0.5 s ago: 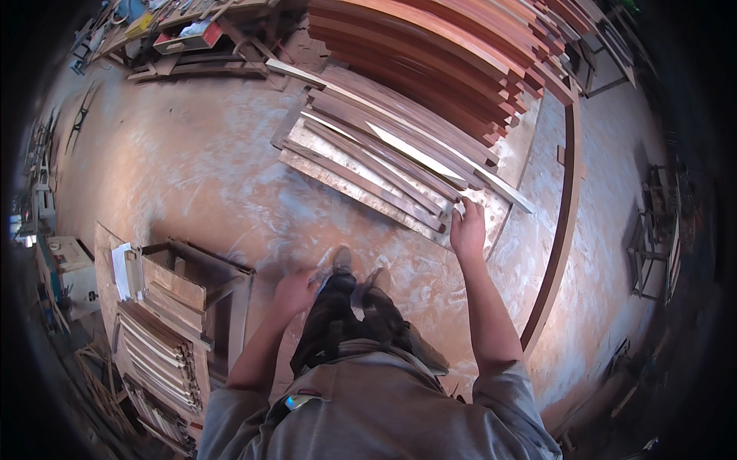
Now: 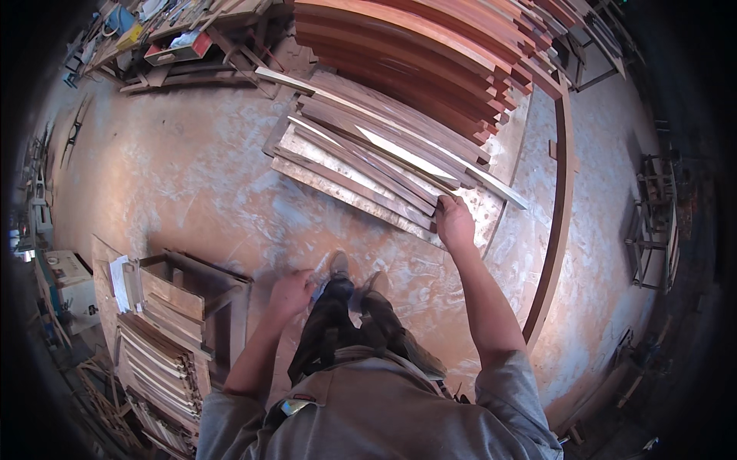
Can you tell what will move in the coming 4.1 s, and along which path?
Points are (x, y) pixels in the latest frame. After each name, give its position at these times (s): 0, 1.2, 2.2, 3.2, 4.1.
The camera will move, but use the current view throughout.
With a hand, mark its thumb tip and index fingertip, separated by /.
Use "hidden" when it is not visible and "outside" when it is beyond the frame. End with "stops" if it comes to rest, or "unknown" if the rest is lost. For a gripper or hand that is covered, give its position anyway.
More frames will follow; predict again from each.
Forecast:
narrow wooden strip: (391, 159) (504, 325) outside outside outside
left hand: (313, 285)/(311, 272) (481, 366)/(487, 349) outside outside outside
right hand: (440, 210)/(442, 199) (432, 404)/(429, 393) outside outside outside

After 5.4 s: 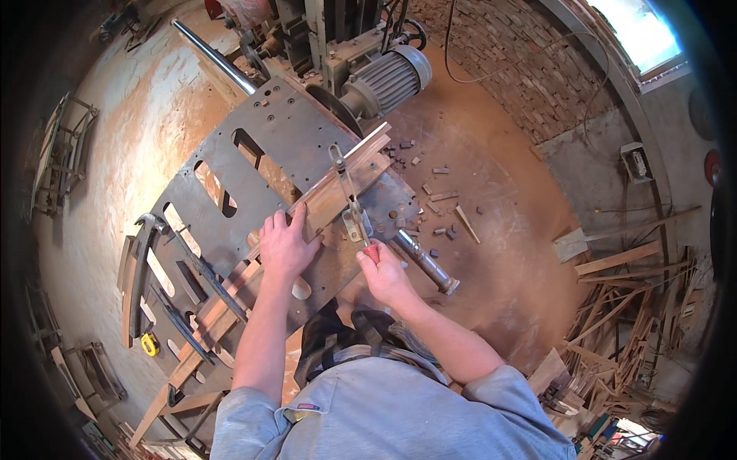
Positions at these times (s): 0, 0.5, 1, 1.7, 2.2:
narrow wooden strip: (306, 200) (302, 196) (298, 195) (298, 190) (298, 187)
slotted metal sliding table with wooden fence: (259, 219) (250, 217) (248, 220) (243, 228) (240, 224)
red-handled toggle clamp: (355, 213) (349, 213) (351, 205) (358, 194) (352, 196)
right hand: (360, 253)/(370, 242) (353, 251)/(363, 240) (355, 243)/(362, 237) (362, 230)/(364, 234) (358, 232)/(361, 234)

